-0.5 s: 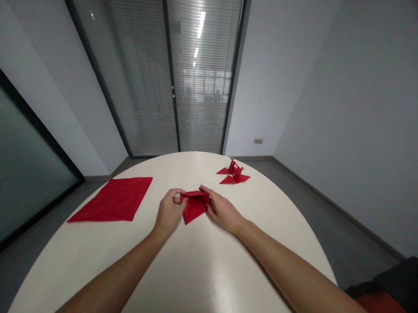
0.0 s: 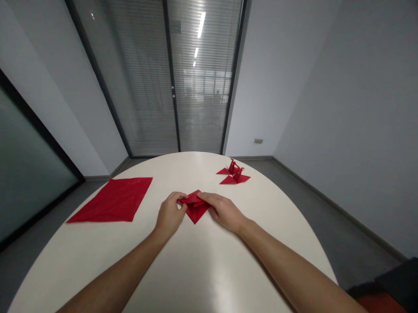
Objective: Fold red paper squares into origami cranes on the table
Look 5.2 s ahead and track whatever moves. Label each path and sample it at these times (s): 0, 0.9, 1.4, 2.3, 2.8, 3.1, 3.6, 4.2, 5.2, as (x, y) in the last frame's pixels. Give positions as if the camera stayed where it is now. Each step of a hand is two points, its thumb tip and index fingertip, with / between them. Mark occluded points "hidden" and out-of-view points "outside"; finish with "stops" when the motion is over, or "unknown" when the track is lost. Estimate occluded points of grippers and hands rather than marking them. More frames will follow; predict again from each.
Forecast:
left hand: (184, 204)/(189, 198) (197, 219)/(206, 204) (194, 214)/(198, 199) (196, 211)/(202, 202) (195, 212)/(202, 204) (199, 217)/(202, 204) (196, 212)/(198, 208) (192, 207)/(197, 208) (195, 212)/(202, 205)
right hand: (212, 206)/(196, 195) (207, 205)/(198, 195) (206, 212)/(200, 197) (205, 219)/(200, 200) (205, 219)/(200, 200) (206, 218)/(201, 203) (207, 210)/(206, 211) (208, 204)/(207, 207) (209, 202)/(204, 200)

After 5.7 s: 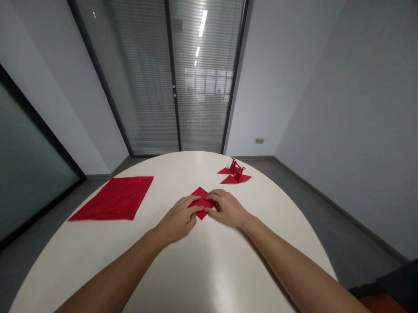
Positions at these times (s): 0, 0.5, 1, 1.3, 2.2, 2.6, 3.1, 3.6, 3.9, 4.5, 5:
left hand: (193, 214)/(207, 209) (197, 213)/(206, 208) (197, 213)/(203, 209) (197, 214)/(203, 207) (192, 204)/(195, 205) (190, 205)/(193, 204) (189, 205)/(193, 206) (195, 210)/(199, 205) (198, 214)/(201, 204) (198, 221)/(201, 205) (197, 221)/(202, 198)
right hand: (206, 209)/(204, 200) (205, 215)/(203, 199) (208, 212)/(200, 204) (209, 207)/(203, 205) (208, 207)/(203, 206) (214, 207)/(203, 208) (210, 212)/(201, 210) (207, 217)/(200, 218) (206, 211)/(200, 205) (202, 221)/(199, 203) (203, 221)/(201, 196)

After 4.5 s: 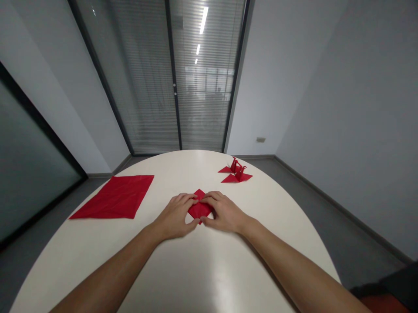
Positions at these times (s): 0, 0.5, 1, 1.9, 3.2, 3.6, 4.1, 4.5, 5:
right hand: (202, 219)/(199, 202) (203, 220)/(201, 195) (203, 220)/(201, 195) (201, 222)/(205, 193) (213, 209)/(204, 205) (214, 205)/(211, 204) (216, 204)/(209, 202) (212, 201)/(213, 201) (210, 197)/(210, 197)

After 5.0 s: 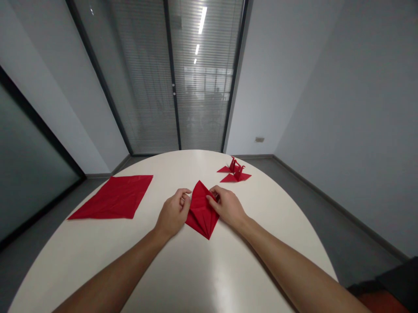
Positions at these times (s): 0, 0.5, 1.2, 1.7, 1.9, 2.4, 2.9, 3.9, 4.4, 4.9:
partly folded red origami paper: (202, 211) (203, 211) (203, 215) (203, 222) (203, 222) (202, 217) (200, 207) (197, 199) (200, 202) (198, 194)
left hand: (189, 198)/(192, 194) (192, 201)/(193, 192) (193, 207)/(201, 204) (197, 215)/(205, 210) (199, 216)/(207, 211) (201, 230)/(209, 213) (192, 217)/(205, 206) (196, 209)/(201, 206) (192, 205)/(200, 202) (186, 195)/(187, 194)
right hand: (210, 197)/(209, 197) (212, 193)/(205, 192) (208, 206)/(203, 204) (208, 209)/(202, 194) (208, 209)/(202, 195) (208, 210)/(206, 192) (205, 209)/(205, 192) (206, 205)/(203, 205) (210, 203)/(202, 194) (210, 197)/(209, 194)

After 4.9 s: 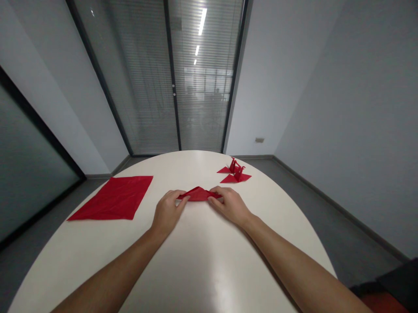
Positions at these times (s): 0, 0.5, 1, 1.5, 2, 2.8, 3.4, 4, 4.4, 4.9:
partly folded red origami paper: (199, 195) (200, 193) (202, 206) (202, 203) (200, 200) (199, 198) (200, 201) (200, 202) (199, 203) (194, 203)
left hand: (186, 196)/(187, 195) (188, 194)/(185, 189) (187, 202)/(190, 192) (195, 212)/(203, 203) (195, 211)/(200, 209) (194, 209)/(198, 212) (195, 213)/(207, 207) (194, 215)/(206, 209) (196, 221)/(208, 210) (196, 219)/(202, 205)
right hand: (210, 197)/(209, 194) (215, 186)/(218, 183) (212, 195)/(216, 188) (210, 201)/(204, 195) (205, 215)/(200, 200) (209, 203)/(204, 199) (209, 203)/(204, 197) (209, 204)/(202, 200) (208, 207)/(200, 203) (203, 215)/(201, 209)

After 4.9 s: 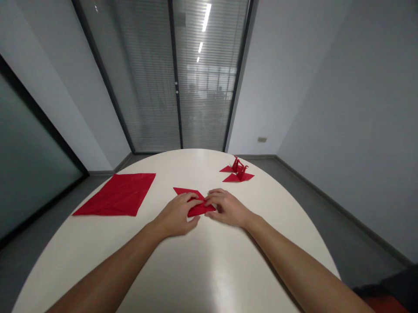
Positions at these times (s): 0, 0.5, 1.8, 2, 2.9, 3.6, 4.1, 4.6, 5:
partly folded red origami paper: (197, 202) (195, 199) (195, 198) (196, 198) (201, 197) (202, 198) (204, 199) stops
left hand: (199, 217)/(205, 203) (199, 210)/(198, 206) (190, 205)/(200, 204) (191, 206)/(199, 204) (203, 216)/(204, 196) (201, 214)/(205, 207) (201, 212)/(204, 210) (199, 214)/(204, 204) (200, 214)/(203, 195)
right hand: (206, 214)/(204, 208) (209, 205)/(208, 208) (210, 209)/(203, 210) (210, 212)/(200, 213) (207, 216)/(205, 207) (209, 204)/(207, 201) (209, 206)/(205, 192) (208, 205)/(204, 193) (209, 201)/(207, 195)

